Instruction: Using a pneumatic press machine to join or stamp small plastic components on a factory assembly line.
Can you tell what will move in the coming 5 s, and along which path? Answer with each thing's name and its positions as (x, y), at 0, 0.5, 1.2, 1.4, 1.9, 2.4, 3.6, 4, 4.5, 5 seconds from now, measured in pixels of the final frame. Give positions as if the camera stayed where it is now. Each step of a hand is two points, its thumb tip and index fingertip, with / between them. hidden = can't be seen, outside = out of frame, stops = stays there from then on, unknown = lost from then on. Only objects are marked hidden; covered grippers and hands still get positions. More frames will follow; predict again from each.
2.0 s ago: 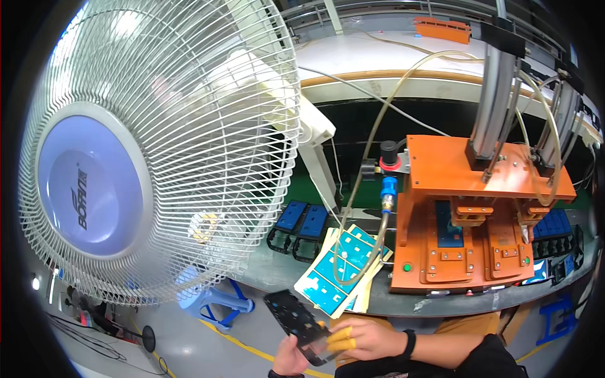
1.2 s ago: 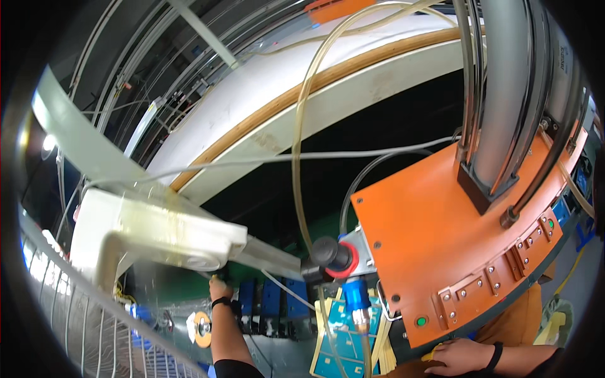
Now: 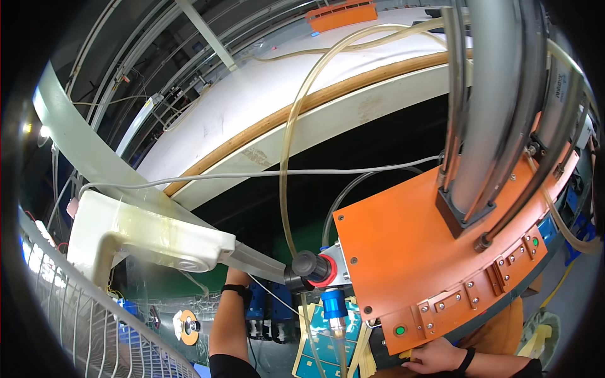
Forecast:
black plastic housing: hidden hidden hidden hidden hidden outside hidden hidden hidden (223, 358)
black plastic housing: hidden hidden hidden hidden hidden outside outside outside (266, 356) (271, 362)
left hand: (255, 261)/(255, 255) (231, 284)/(232, 280) outside outside outside outside outside outside (265, 362)/(262, 363) (272, 277)/(265, 268)
right hand: (408, 365)/(410, 358) (405, 364)/(405, 355) outside outside outside outside outside outside (421, 372)/(420, 361) (423, 362)/(420, 355)

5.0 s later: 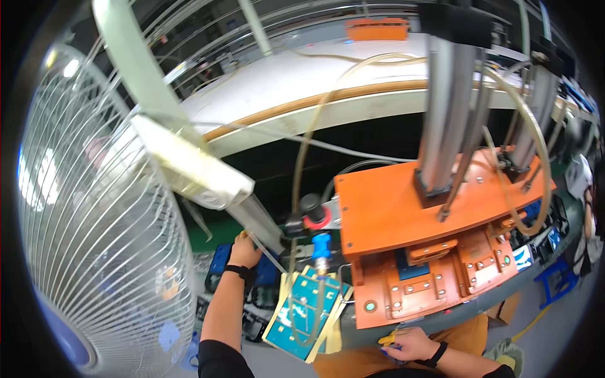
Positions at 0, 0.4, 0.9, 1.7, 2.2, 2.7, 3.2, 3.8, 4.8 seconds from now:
black plastic housing: hidden hidden (218, 324) (418, 294) (417, 281) (416, 287) (416, 287) (416, 287) (443, 278)
blue adhesive film: (288, 339) (288, 339) (288, 339) (288, 339) (288, 339) (288, 339) (288, 339) (289, 338) (398, 329)
left hand: (257, 249)/(252, 240) (240, 227)/(239, 221) (188, 342)/(189, 324) (399, 342)/(412, 306) (414, 317)/(411, 273) (374, 343)/(362, 315) (313, 361)/(304, 349) (285, 337)/(280, 333) (370, 316)/(371, 303)
right hand: (384, 352)/(381, 345) (380, 354)/(377, 345) (383, 361)/(378, 350) (426, 369)/(430, 359) (422, 369)/(431, 361) (414, 367)/(420, 356) (351, 366)/(342, 345) (332, 345)/(327, 324) (457, 302)/(456, 293)

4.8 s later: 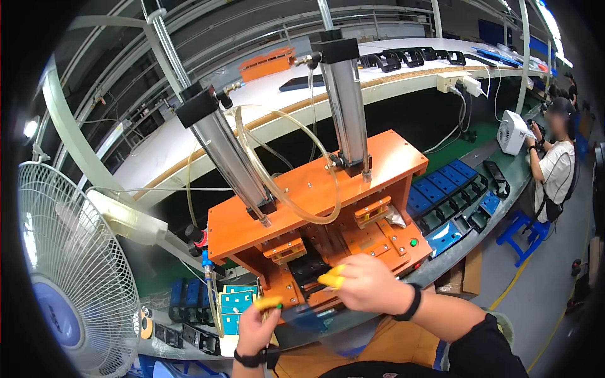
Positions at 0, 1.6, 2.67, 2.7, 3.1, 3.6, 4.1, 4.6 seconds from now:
black plastic housing: (311, 272) (148, 176) (174, 140) stops
blue adhesive film: (302, 321) hidden (296, 265) stops
left hand: (279, 313)/(277, 302) (292, 325)/(284, 309) (226, 354)/(222, 347) (222, 352)/(219, 345) (196, 314)/(193, 309) (216, 270)/(213, 263) (214, 261)/(214, 258) (182, 261)/(181, 260)
right hand: (335, 291)/(328, 283) (174, 195)/(178, 191) (112, 173)/(125, 171) (110, 187)/(121, 184) (275, 376)/(257, 361) (353, 354)/(351, 338) (345, 351)/(347, 336) (344, 354)/(344, 339)

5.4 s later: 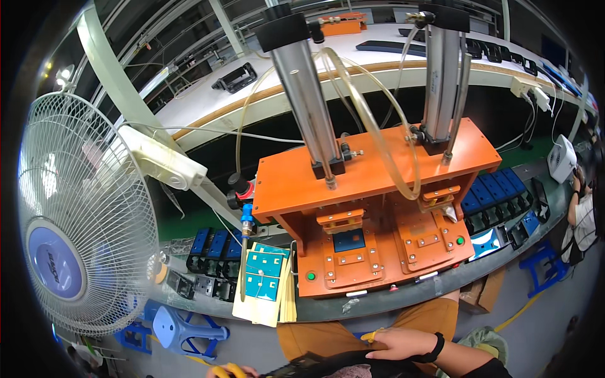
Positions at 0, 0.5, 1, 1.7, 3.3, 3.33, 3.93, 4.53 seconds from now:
left hand: outside (333, 311)/(342, 302) (345, 283)/(347, 251) (289, 308)/(281, 292) (286, 314)/(275, 307) stops
right hand: (369, 356)/(369, 341) (383, 359)/(392, 349) (383, 356)/(396, 348) (340, 345)/(341, 331) (293, 320)/(291, 299) (293, 320)/(291, 300) (292, 319)/(293, 305) (292, 319)/(297, 311)

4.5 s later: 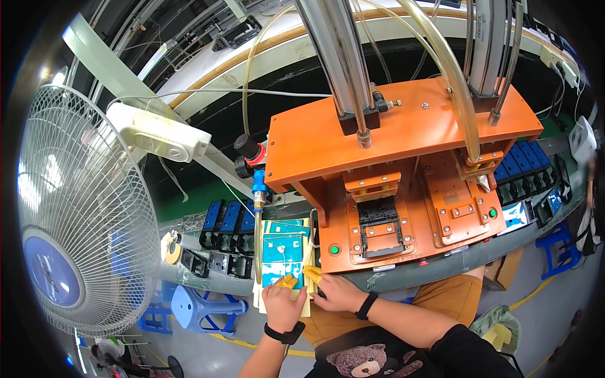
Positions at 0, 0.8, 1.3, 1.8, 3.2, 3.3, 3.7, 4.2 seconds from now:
black plastic housing: (380, 227) (380, 227) (380, 227) (437, 244) (201, 23) (196, 24) (193, 60) (183, 67)
blue adhesive film: (282, 274) (273, 275) (225, 292) (369, 247) (367, 210) (367, 210) (367, 210) hidden
left hand: (305, 291)/(294, 282) (262, 269)/(258, 266) (223, 308)/(221, 300) (353, 223)/(350, 207) (287, 308)/(292, 294) (258, 283)/(260, 275) (223, 202)/(220, 198) (218, 183)/(213, 183)
right hand: (313, 295)/(318, 285) (315, 293)/(309, 273) (364, 292)/(360, 274) (481, 270)/(483, 254) (228, 11)/(229, 26) (208, 8)/(214, 20) (194, 49)/(207, 54) (192, 55)/(201, 68)

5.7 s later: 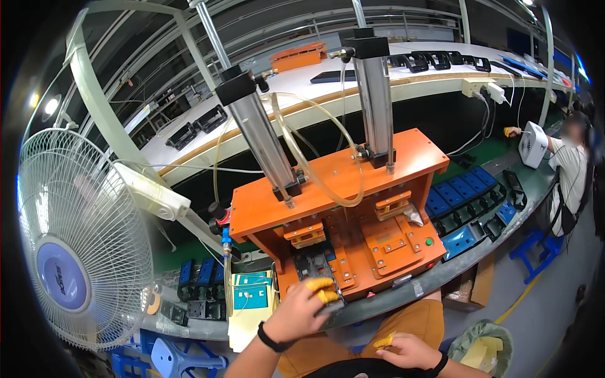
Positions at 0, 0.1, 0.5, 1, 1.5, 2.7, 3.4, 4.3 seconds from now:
black plastic housing: (318, 276) (321, 267) stops
black plastic housing: hidden hidden hidden hidden hidden (203, 253) (184, 268) (196, 201)
left hand: (327, 312)/(337, 298) (327, 300)/(336, 284) (330, 289)/(329, 259) (301, 316)/(292, 290) (309, 320)/(297, 294) (211, 258)/(203, 251) (187, 281)/(184, 280) (179, 263)/(173, 246)
right hand: (379, 354)/(380, 348) (379, 354)/(382, 349) (373, 351)/(385, 350) (348, 350)/(352, 345) (310, 351)/(322, 347) (298, 335)/(298, 334) (297, 335)/(300, 334) (338, 349)/(335, 344)

